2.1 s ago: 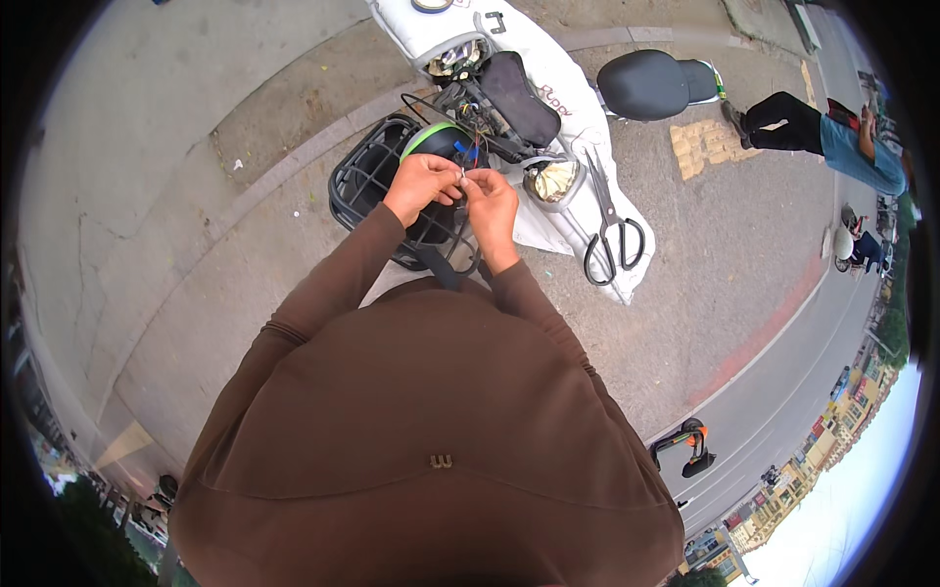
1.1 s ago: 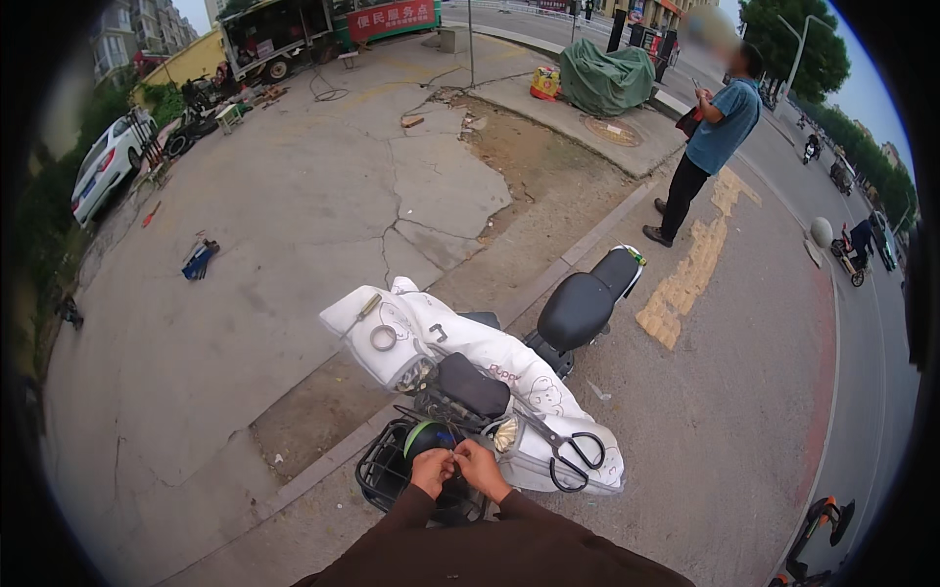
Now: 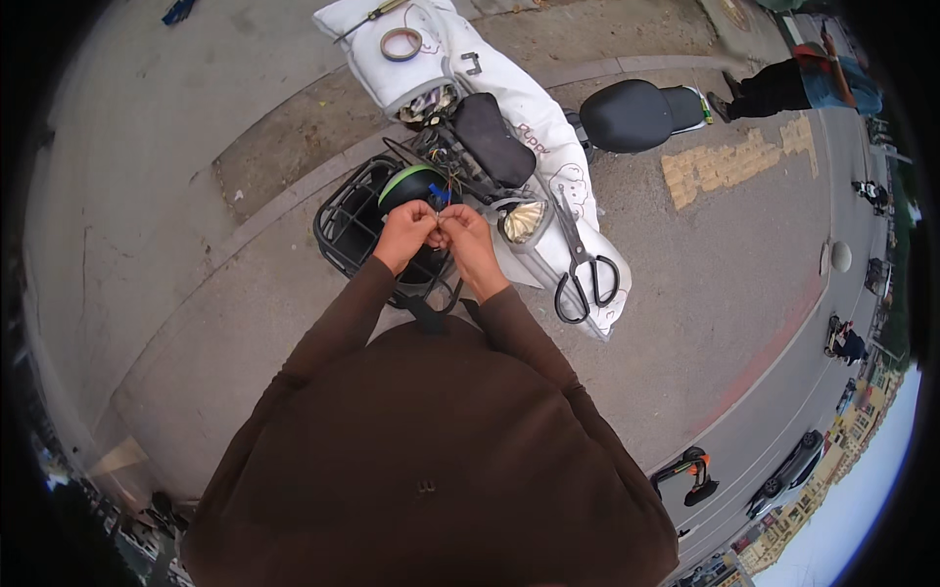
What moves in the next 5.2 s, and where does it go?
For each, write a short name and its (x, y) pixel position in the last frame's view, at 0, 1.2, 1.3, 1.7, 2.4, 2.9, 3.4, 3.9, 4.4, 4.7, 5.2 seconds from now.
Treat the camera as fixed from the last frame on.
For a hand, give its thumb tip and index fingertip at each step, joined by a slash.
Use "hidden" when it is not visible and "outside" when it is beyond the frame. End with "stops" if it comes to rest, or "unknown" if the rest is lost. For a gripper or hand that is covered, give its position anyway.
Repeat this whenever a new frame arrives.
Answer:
large black-handled scissors: (579, 257) (579, 257) (579, 257) (579, 257) (579, 257) (583, 258) (574, 193) (527, 171) (515, 174) stops
thin colored wires with blue connector: (441, 208) (437, 210) (437, 211) (437, 211) (454, 191) (462, 179) (465, 166) (459, 162) (453, 166) stops
left hand: (434, 217)/(436, 222) (427, 214)/(431, 218) (426, 212)/(433, 220) (427, 213)/(430, 215) (433, 192)/(439, 185) (457, 184)/(460, 175) (460, 171)/(459, 169) (458, 165)/(454, 166) (449, 171)/(447, 165) (455, 178)/(451, 169) (452, 174)/(452, 171)
right hand: (442, 219)/(441, 216) (442, 221)/(439, 219) (441, 220)/(439, 220) (439, 224)/(440, 222) (476, 187)/(476, 183) (581, 291)/(591, 277) (592, 217)/(583, 182) (536, 182)/(536, 162) (522, 183)/(521, 165) (517, 187)/(515, 169) (515, 184)/(511, 166)

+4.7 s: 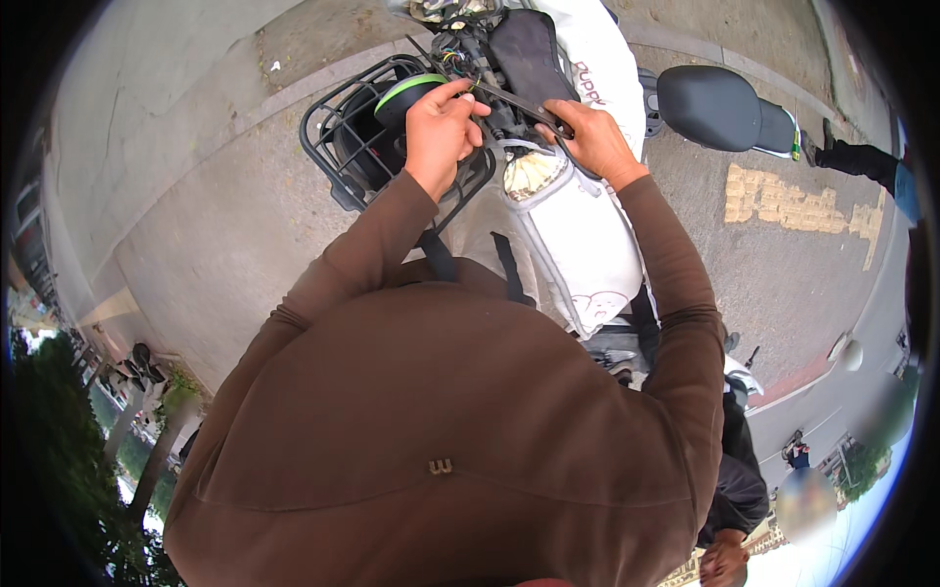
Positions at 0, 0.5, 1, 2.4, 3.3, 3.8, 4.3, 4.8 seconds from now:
right hand: (545, 129)/(549, 108) (543, 124)/(546, 102) (540, 125)/(538, 99) (536, 121)/(533, 95) (538, 125)/(530, 107) (539, 124)/(527, 109) (537, 129)/(529, 98) (543, 126)/(532, 98)

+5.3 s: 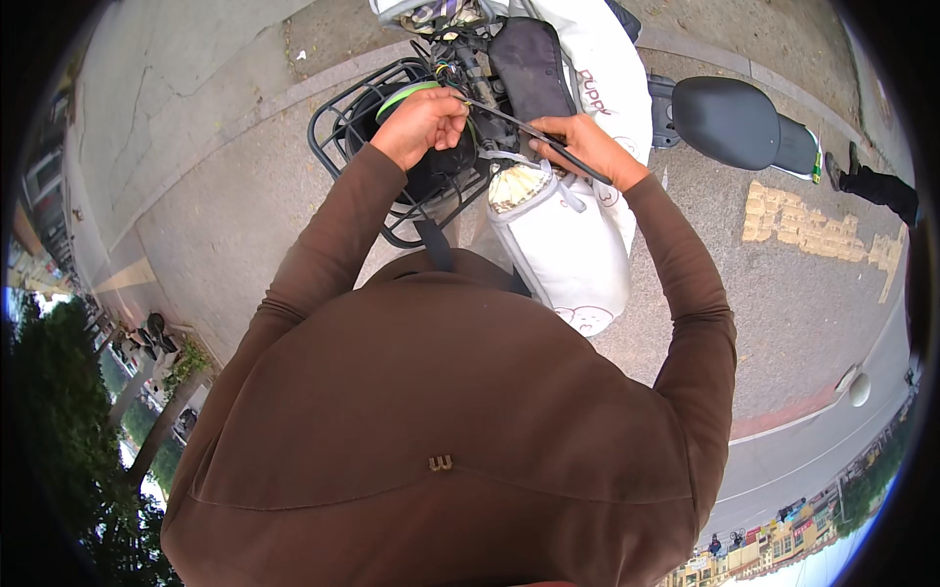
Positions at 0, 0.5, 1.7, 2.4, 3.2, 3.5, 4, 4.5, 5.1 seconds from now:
large black-handled scissors: (536, 134) (541, 137) (635, 269) (591, 268) (584, 253) (587, 257) stops
thin colored wires with blue connector: (466, 103) (467, 106) (455, 109) (456, 102) (453, 100) (450, 104) (456, 106) (448, 122) (447, 121)
left hand: (462, 106)/(459, 114) (460, 107)/(459, 112) (448, 100)/(451, 97) (441, 95)/(443, 92) (435, 90)/(437, 87) (437, 97)/(437, 94) (448, 121)/(449, 118) (414, 141)/(418, 130) (421, 125)/(418, 124)
right hand: (537, 144)/(527, 131) (538, 150)/(534, 134) (604, 266)/(652, 268) (563, 274)/(609, 277) (549, 268)/(599, 266) (556, 282)/(598, 282) (465, 120)/(451, 131) (464, 128)/(461, 128) (461, 125)/(460, 127)

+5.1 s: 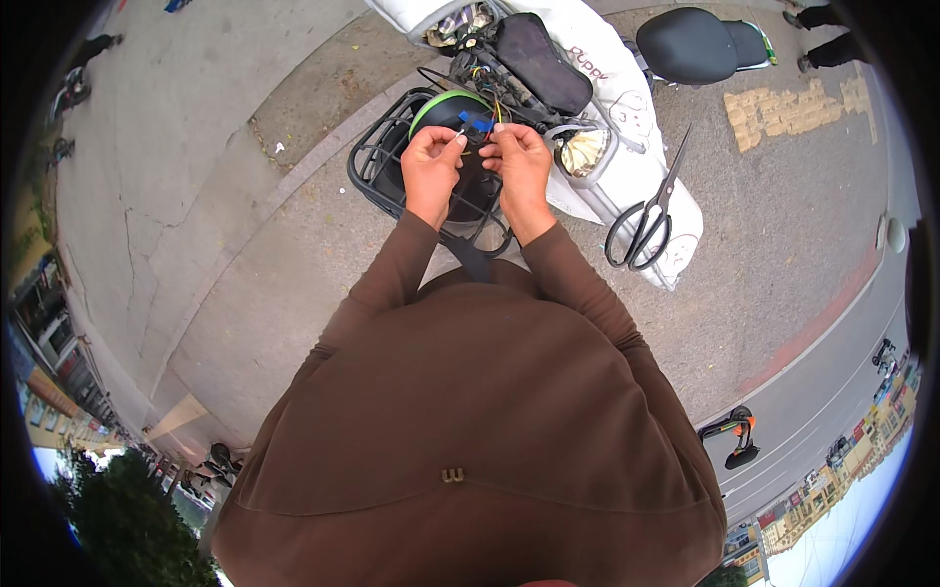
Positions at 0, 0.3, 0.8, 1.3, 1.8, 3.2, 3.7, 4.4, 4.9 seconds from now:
large black-handled scissors: (662, 194) (662, 194) (662, 194) (662, 194) (662, 194) (662, 194) (662, 194) (667, 229) (520, 217)
left hand: (463, 136)/(459, 137) (460, 136)/(455, 137) (460, 129)/(458, 127) (473, 119)/(473, 113) (479, 146)/(487, 130) (459, 140)/(461, 134) (452, 130)/(454, 124) stops
right hand: (499, 125)/(498, 129) (492, 125)/(492, 131) (489, 125)/(490, 130) (490, 120)/(489, 124) (495, 127)/(495, 129) (500, 127)/(496, 128) (580, 222)/(590, 198) (645, 248)/(679, 225) (512, 247)/(518, 221)

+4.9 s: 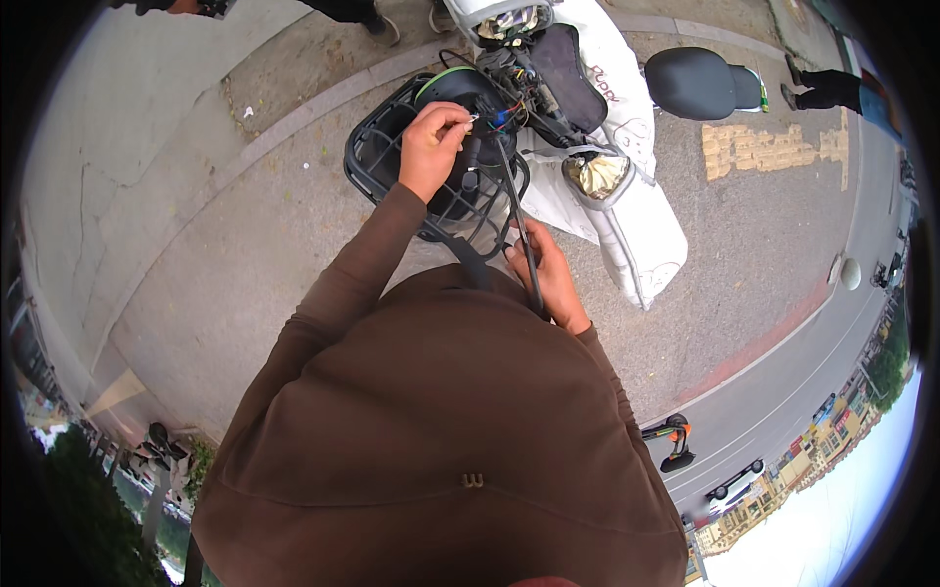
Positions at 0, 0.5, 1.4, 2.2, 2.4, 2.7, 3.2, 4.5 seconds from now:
large black-handled scissors: (520, 223) (516, 209) (510, 202) (496, 189) (498, 194) (505, 191) (502, 195) (506, 179)
left hand: (465, 125)/(468, 119) (461, 114)/(461, 114) (459, 96)/(471, 92) (425, 83)/(450, 98) (443, 88)/(459, 97) (462, 111)/(466, 103) (459, 111)/(459, 107) (459, 114)/(463, 112)
right hand: (509, 252)/(515, 227) (511, 223)/(503, 220) (522, 211)/(494, 221) (493, 203)/(479, 208) (493, 205)/(484, 207) (499, 205)/(490, 210) (497, 211)/(489, 211) (501, 191)/(501, 191)

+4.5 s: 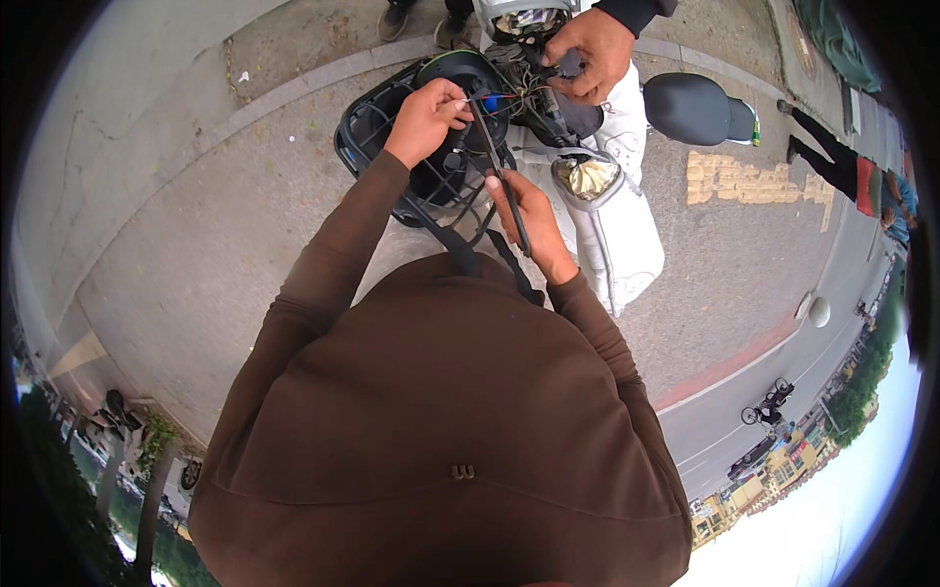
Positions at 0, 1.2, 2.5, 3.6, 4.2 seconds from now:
large black-handled scissors: (496, 170) (500, 180) (490, 199) (497, 149) (506, 158)
right hand: (491, 181)/(490, 182) (491, 187)/(493, 191) (483, 212)/(494, 187) (493, 178)/(521, 145) (497, 168)/(506, 155)

